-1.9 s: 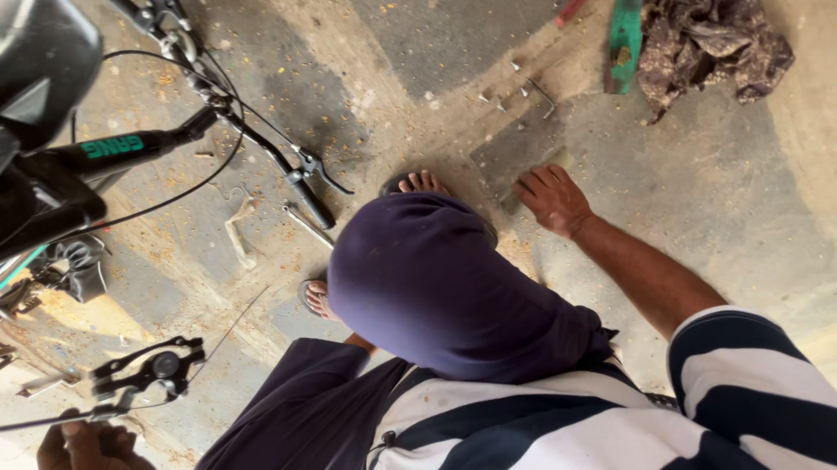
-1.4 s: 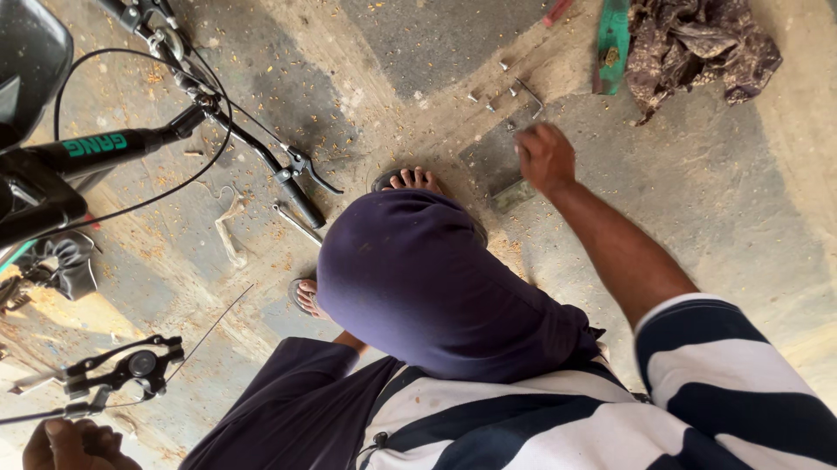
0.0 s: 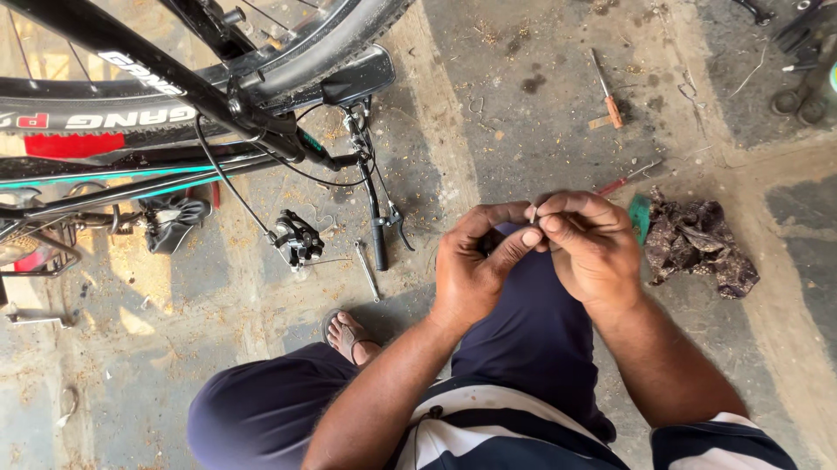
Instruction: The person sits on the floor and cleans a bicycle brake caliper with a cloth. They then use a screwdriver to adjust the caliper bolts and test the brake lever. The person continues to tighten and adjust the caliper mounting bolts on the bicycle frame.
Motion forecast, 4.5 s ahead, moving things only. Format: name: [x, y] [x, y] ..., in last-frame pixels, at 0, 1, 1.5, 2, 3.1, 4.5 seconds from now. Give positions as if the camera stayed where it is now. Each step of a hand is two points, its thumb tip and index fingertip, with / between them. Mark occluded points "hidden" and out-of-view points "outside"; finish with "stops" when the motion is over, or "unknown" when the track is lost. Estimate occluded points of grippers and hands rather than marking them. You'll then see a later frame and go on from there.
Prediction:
dirty patterned cloth rag: [696, 243] [649, 207] [594, 158] [507, 81] [330, 195] [311, 215]
small black caliper half with round magnet: [535, 217] [311, 219] [338, 217] [338, 200] hidden [300, 215]
left hand: [533, 237]/[529, 216] [311, 212]/[315, 209] [331, 206]/[328, 201] [325, 206]/[314, 185] [308, 227]/[293, 201] [287, 213]/[283, 193]
right hand: [553, 222]/[551, 213] [668, 178]/[675, 177] unknown

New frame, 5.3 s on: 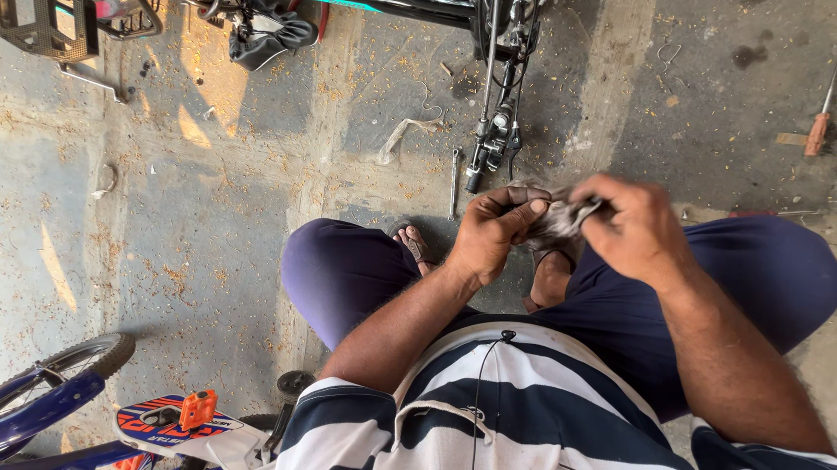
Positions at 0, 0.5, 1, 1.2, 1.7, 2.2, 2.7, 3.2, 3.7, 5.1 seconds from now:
dirty patterned cloth rag: [560, 215] [544, 181] [538, 220] [538, 201] [540, 190] [538, 216] [545, 188] [561, 170] [520, 112] [527, 180]
black brake caliper on cable: [494, 137] [494, 137] [494, 137] [494, 137] [494, 137] [494, 137] [494, 137] [494, 137] [493, 129] [483, 114]
small black caliper half with round magnet: [543, 204] [530, 209] hidden hidden hidden hidden hidden [535, 216] hidden [490, 174]
left hand: [540, 206]/[546, 199] [544, 216]/[545, 219] [542, 226]/[541, 224] [539, 226]/[538, 227] [525, 199]/[523, 200] [532, 209]/[531, 209] [544, 215]/[540, 208] [538, 215]/[530, 205] [504, 171]/[495, 155] [484, 176]/[490, 174]
right hand: [598, 205]/[591, 191] [577, 219]/[556, 205] [558, 236]/[553, 219] [559, 228]/[551, 219] [562, 212]/[559, 196] [556, 222]/[565, 212] [571, 212]/[568, 197] [596, 159]/[590, 136] [509, 85]/[495, 76] [546, 162]/[543, 145]

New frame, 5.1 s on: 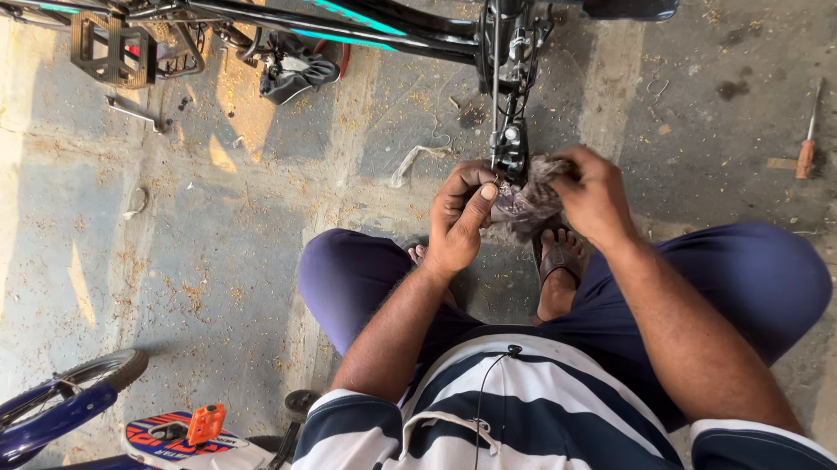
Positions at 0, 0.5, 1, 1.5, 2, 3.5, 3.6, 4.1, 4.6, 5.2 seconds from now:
dirty patterned cloth rag: [530, 198] [539, 169] stops
small black caliper half with round magnet: [496, 187] [515, 195] [537, 193] [542, 172] [541, 167] [510, 159] [513, 179] [527, 169] [492, 196] [486, 213]
small metal brake pad: hidden hidden hidden hidden hidden [557, 143] [550, 171] [569, 156] hidden hidden
left hand: [490, 189]/[495, 187] [515, 199]/[516, 192] [533, 211]/[533, 184] [533, 194]/[530, 179] [533, 186]/[524, 173] [517, 181]/[526, 151] [524, 194]/[526, 160] [528, 193]/[533, 147] [493, 203]/[501, 182] [486, 219]/[491, 201]
right hand: [546, 182]/[543, 166] [522, 204]/[525, 189] [560, 194]/[554, 183] [560, 166]/[552, 164] [553, 162]/[548, 162] [577, 152]/[573, 153] [566, 170]/[567, 156] [582, 147]/[579, 140] outside [779, 261]/[787, 256]

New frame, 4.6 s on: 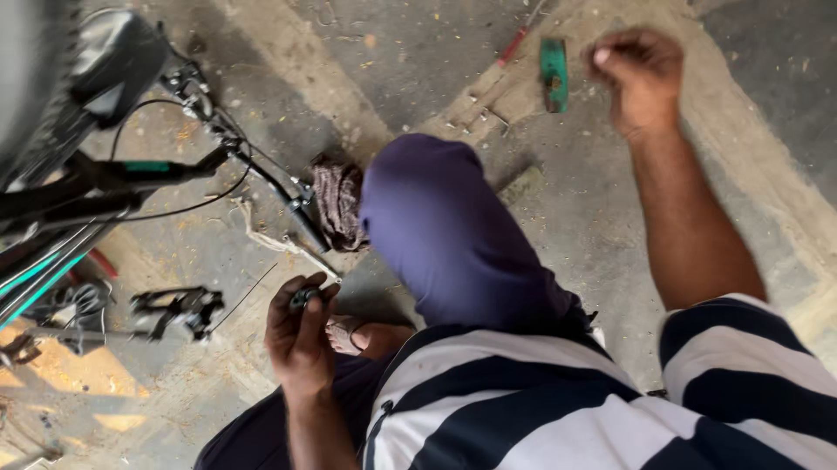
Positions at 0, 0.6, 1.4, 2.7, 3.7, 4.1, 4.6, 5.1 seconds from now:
small black caliper half with round magnet: [306, 298] [324, 302] [350, 229] [321, 274] [343, 263] [346, 250] [343, 243] [339, 242]
small metal brake pad: hidden hidden hidden [336, 277] [350, 266] [351, 258] [347, 253] [343, 249]
left hand: [313, 302]/[300, 280] [328, 307]/[318, 288] [368, 246]/[341, 211] [342, 293]/[301, 248] [355, 284]/[336, 238] [346, 265]/[341, 229] [349, 262]/[335, 224] [362, 265]/[322, 224]
right hand: [597, 44]/[602, 32] [554, 67]/[555, 59] [492, 62]/[487, 52] [348, 259]/[331, 274] [360, 259]/[344, 259] [356, 253]/[336, 248] [349, 253]/[333, 239] [348, 249]/[334, 234]

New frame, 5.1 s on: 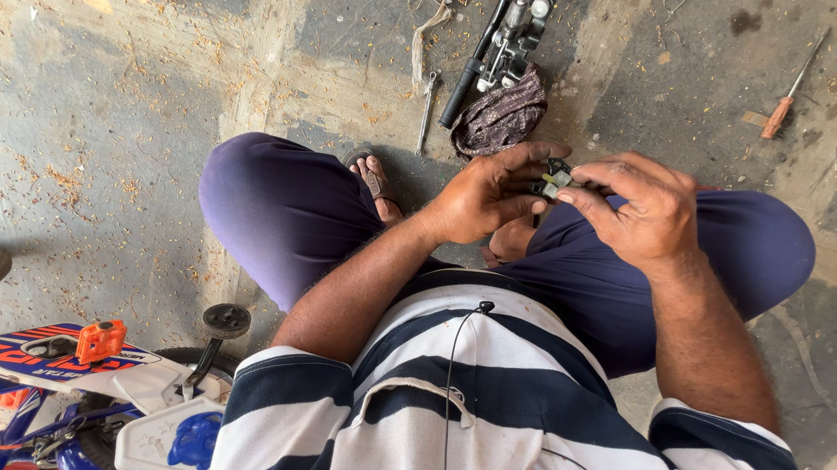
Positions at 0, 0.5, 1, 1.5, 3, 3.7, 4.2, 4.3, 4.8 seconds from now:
small black caliper half with round magnet: [555, 175] [551, 175] [543, 180] [540, 187] [524, 183] [477, 180] [466, 188] [467, 188] [496, 187]
small metal brake pad: [556, 184] [554, 184] [546, 188] [543, 195] hidden hidden hidden hidden hidden
left hand: [543, 208]/[564, 150] [541, 195]/[555, 153] [533, 202]/[552, 160] [542, 218]/[556, 160] [512, 193]/[531, 163] [470, 192]/[479, 173] [461, 193]/[472, 170] [463, 195]/[474, 172] [489, 204]/[501, 181]
right hand: [562, 190]/[580, 172] [584, 172]/[586, 161] [576, 181]/[577, 174] [557, 190]/[556, 181] [552, 223]/[556, 211] [832, 279]/outside [691, 246]/[698, 240] [693, 238]/[699, 228] [692, 236]/[697, 228]

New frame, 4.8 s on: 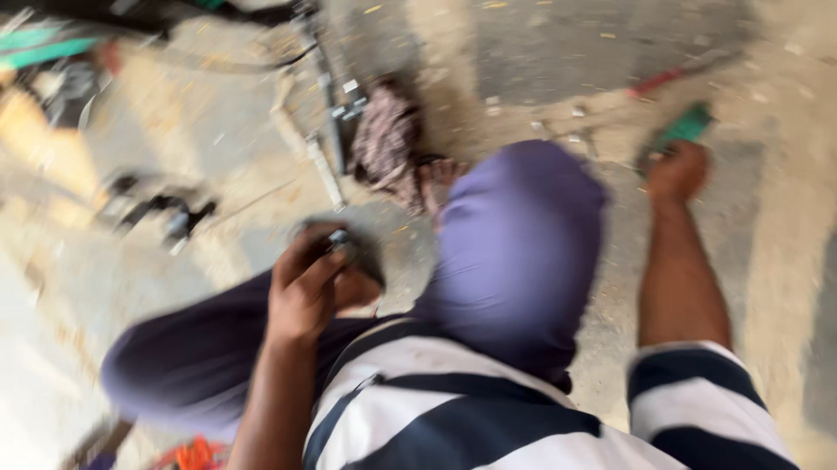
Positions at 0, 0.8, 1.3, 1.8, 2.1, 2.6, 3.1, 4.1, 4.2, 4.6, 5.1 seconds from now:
small black caliper half with round magnet: [339, 242] [367, 224] [328, 237] [334, 235] [327, 237] [318, 236] [326, 235] [308, 247] [314, 245] [310, 240] [243, 264]
small metal brake pad: hidden [373, 229] [333, 243] hidden hidden hidden hidden hidden hidden hidden hidden
brass-coloured brake pad: hidden hidden [308, 216] [305, 235] [306, 234] [291, 247] [279, 262] [278, 264] [278, 265] [279, 267] [239, 181]
left hand: [341, 260]/[340, 233] [363, 234]/[358, 217] [325, 246]/[320, 229] [332, 244]/[326, 227] [325, 248]/[317, 225] [318, 245]/[310, 224] [324, 238]/[323, 223] [314, 252]/[307, 235] [318, 249]/[312, 232] [320, 247]/[317, 230] [253, 275]/[249, 280]
right hand: [667, 135]/[667, 124] [412, 226]/[406, 195] [321, 218]/[304, 195] [313, 236]/[307, 223] [316, 237]/[309, 227] [307, 252]/[292, 248] [297, 263]/[275, 266] [287, 274]/[278, 256] [287, 272]/[278, 254] [305, 266]/[275, 258] [264, 192]/[235, 157]

